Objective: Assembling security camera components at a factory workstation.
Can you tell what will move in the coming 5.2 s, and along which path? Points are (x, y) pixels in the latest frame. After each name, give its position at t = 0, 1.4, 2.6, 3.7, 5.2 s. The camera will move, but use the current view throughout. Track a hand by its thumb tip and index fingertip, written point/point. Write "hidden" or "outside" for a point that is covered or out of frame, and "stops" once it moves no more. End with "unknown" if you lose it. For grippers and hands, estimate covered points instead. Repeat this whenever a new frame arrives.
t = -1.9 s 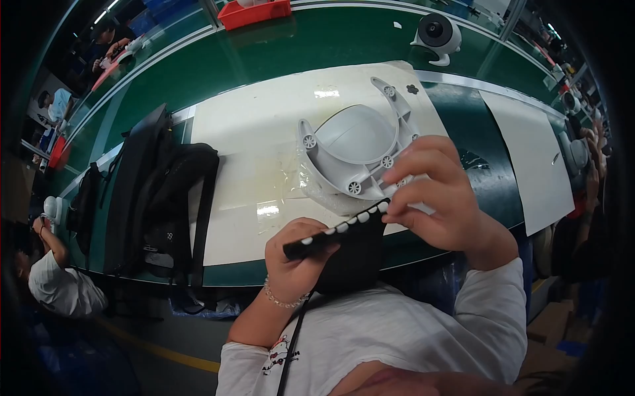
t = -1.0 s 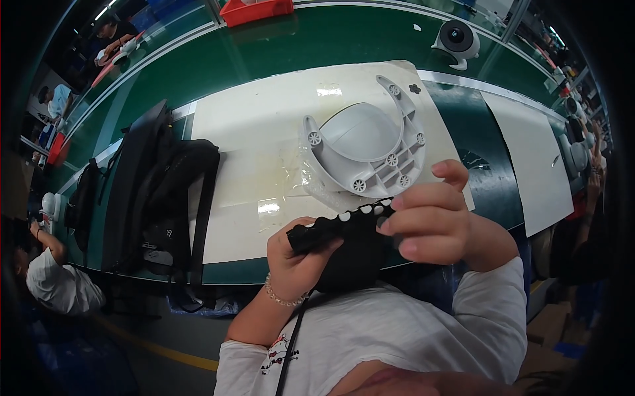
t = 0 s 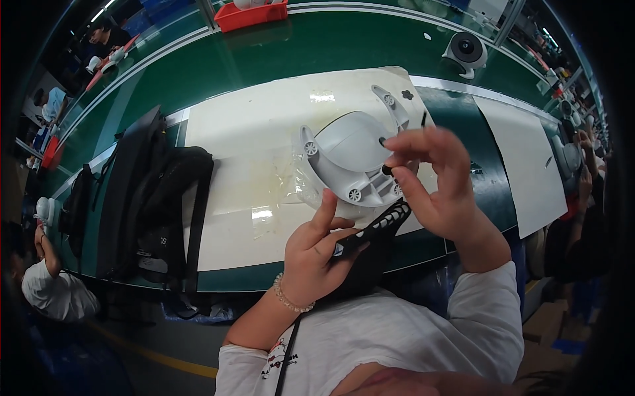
black sheet of adhesive pads: (369, 249) (365, 248) (365, 250) (352, 261) (364, 261)
left hand: (357, 243)/(356, 232) (351, 243)/(346, 226) (350, 243)/(343, 226) (348, 248)/(343, 233) (353, 248)/(344, 236)
right hand: (401, 174)/(404, 134) (431, 176)/(438, 157) (424, 180)/(424, 154) (374, 248)/(379, 243) (373, 202)/(374, 144)

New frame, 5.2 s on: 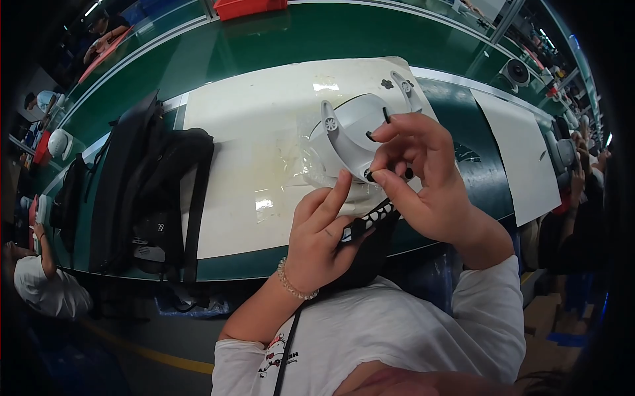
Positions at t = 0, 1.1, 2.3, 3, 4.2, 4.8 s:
black sheet of adhesive pads: (371, 243) (374, 238) (374, 237) (373, 232) (367, 231) (348, 244)
left hand: (360, 230)/(352, 217) (359, 229)/(353, 216) (360, 227)/(349, 219) (359, 227)/(348, 215) (353, 234)/(340, 185) (338, 217)/(323, 184)
right hand: (384, 180)/(390, 119) (404, 171)/(435, 100) (417, 79)/(413, 82) (416, 78)/(398, 73) (457, 162)/(452, 141) (478, 264)/(493, 273)

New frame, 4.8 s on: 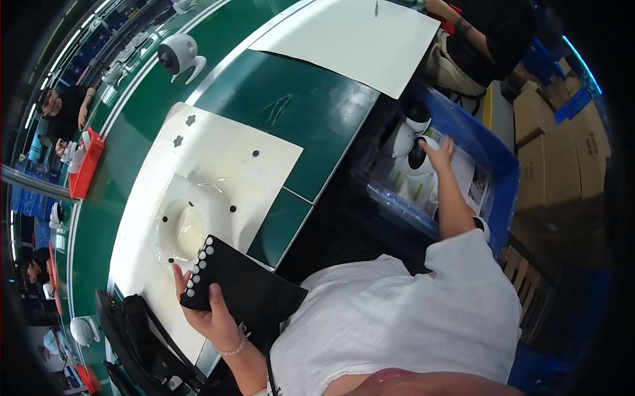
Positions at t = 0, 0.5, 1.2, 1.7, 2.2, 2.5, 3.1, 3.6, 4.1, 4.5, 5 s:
black sheet of adhesive pads: (243, 287) (244, 284) (239, 287) (220, 287) (217, 300) (209, 299) (205, 304) (203, 306) (218, 291) (229, 274) (234, 270)
white round camera with crescent base: (422, 158) (461, 152) (182, 235) (171, 241) (162, 238) stops
left hand: (211, 283)/(189, 271) (232, 285)/(198, 269) (236, 288)/(211, 276) (214, 291)/(202, 280) (213, 301)/(182, 293) (220, 297)/(201, 291) (219, 292)/(203, 287) (217, 291)/(207, 287) (218, 289)/(209, 290) (223, 278)/(206, 281) (224, 270)/(208, 274)
right hand: (419, 147)/(443, 138) (464, 149)/(466, 120) (147, 176)/(158, 190) (159, 191)/(159, 193) (156, 195)/(154, 179) (185, 281)/(157, 263) (197, 302)/(183, 306) (206, 305)/(193, 312) (226, 311)/(218, 330) (185, 235)/(127, 209) (186, 231)/(127, 182)

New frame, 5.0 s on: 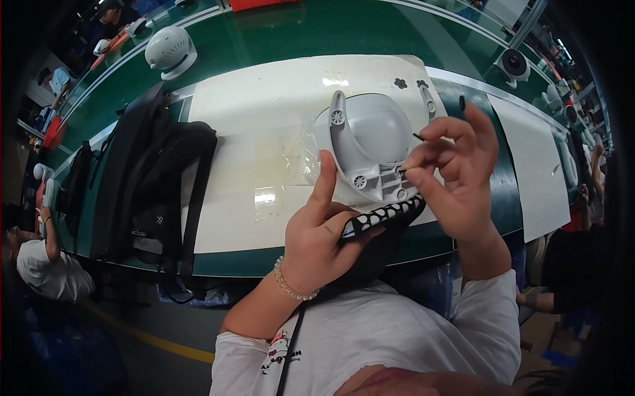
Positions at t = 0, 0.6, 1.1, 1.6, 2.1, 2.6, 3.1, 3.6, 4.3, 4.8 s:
black sheet of adhesive pads: (382, 240) (374, 240) (372, 241) (371, 242) (376, 238) (376, 239) (372, 246) (368, 250) (366, 247) (363, 250)
left hand: (367, 227)/(353, 214) (367, 226)/(361, 207) (365, 222)/(350, 210) (366, 221)/(351, 211) (363, 221)/(342, 219) (363, 221)/(344, 218) (365, 244)/(358, 223) (361, 248)/(347, 222) (365, 249)/(351, 223) (367, 247)/(352, 225)
right hand: (415, 177)/(462, 98) (405, 209)/(397, 203) (408, 204)/(446, 145) (416, 221)/(409, 199) (432, 171)/(431, 162) (432, 175)/(432, 159) (403, 237)/(426, 194) (399, 240)/(416, 236) (395, 243)/(432, 246) (394, 231)/(419, 234)

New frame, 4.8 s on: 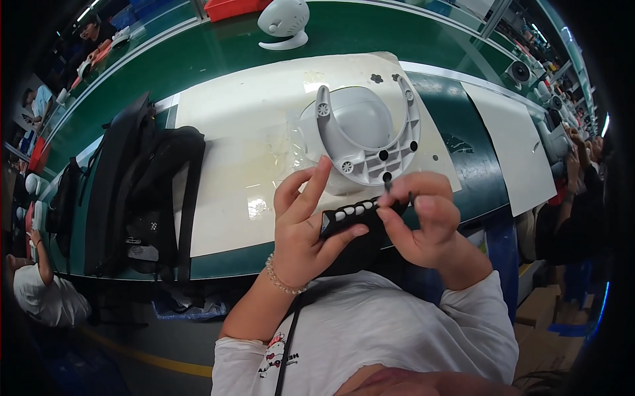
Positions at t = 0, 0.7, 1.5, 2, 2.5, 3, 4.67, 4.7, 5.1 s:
black sheet of adhesive pads: (357, 232) (361, 229) (367, 229) (365, 229) (364, 226) (365, 229) (369, 226) (368, 226) (361, 225)
white round camera with crescent base: (284, 22) (284, 22) (284, 22) (284, 22) (284, 22) (284, 22) (420, 51) (421, 53) (349, 118)
left hand: (361, 231)/(344, 210) (360, 225)/(330, 217) (362, 225)/(339, 211) (361, 225)/(337, 213) (358, 224)/(322, 224) (357, 228)/(320, 229) (362, 235)/(336, 216) (360, 235)/(337, 209) (350, 230)/(343, 198)
right hand: (385, 210)/(410, 201) (363, 172)/(378, 114) (340, 111)/(334, 50) (381, 123)/(378, 83) (419, 94)/(408, 91) (411, 120)/(413, 94) (424, 34)/(426, 32) (425, 34)/(427, 35) (389, 81)/(376, 78)

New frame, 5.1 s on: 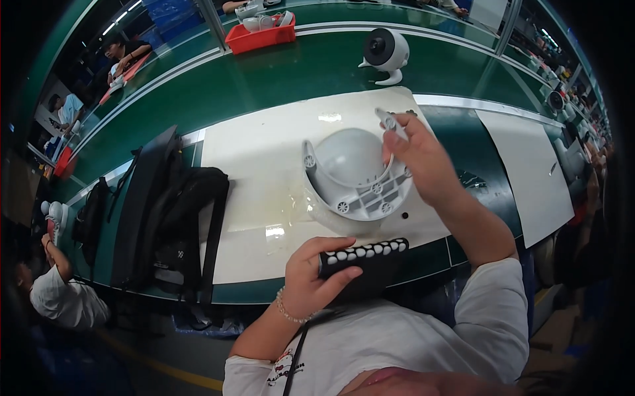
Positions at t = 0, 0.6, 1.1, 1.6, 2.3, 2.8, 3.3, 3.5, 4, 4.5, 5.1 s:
black sheet of adhesive pads: (367, 267) (349, 268) (351, 270) (356, 271) (368, 269) stops
left hand: (357, 271)/(351, 242) (347, 264)/(328, 238) (345, 265)/(335, 259) (351, 267)/(340, 262) (357, 267)/(345, 256) (358, 260)/(351, 247) stops
right hand: (395, 129)/(385, 124) (375, 254)/(376, 234) (384, 249)/(391, 246) (384, 268)/(390, 281) (399, 212)/(421, 178) (399, 236)/(387, 242) (409, 230)/(398, 240) (405, 230)/(379, 246) (412, 222)/(419, 195) (402, 225)/(419, 196) (403, 234)/(429, 205)

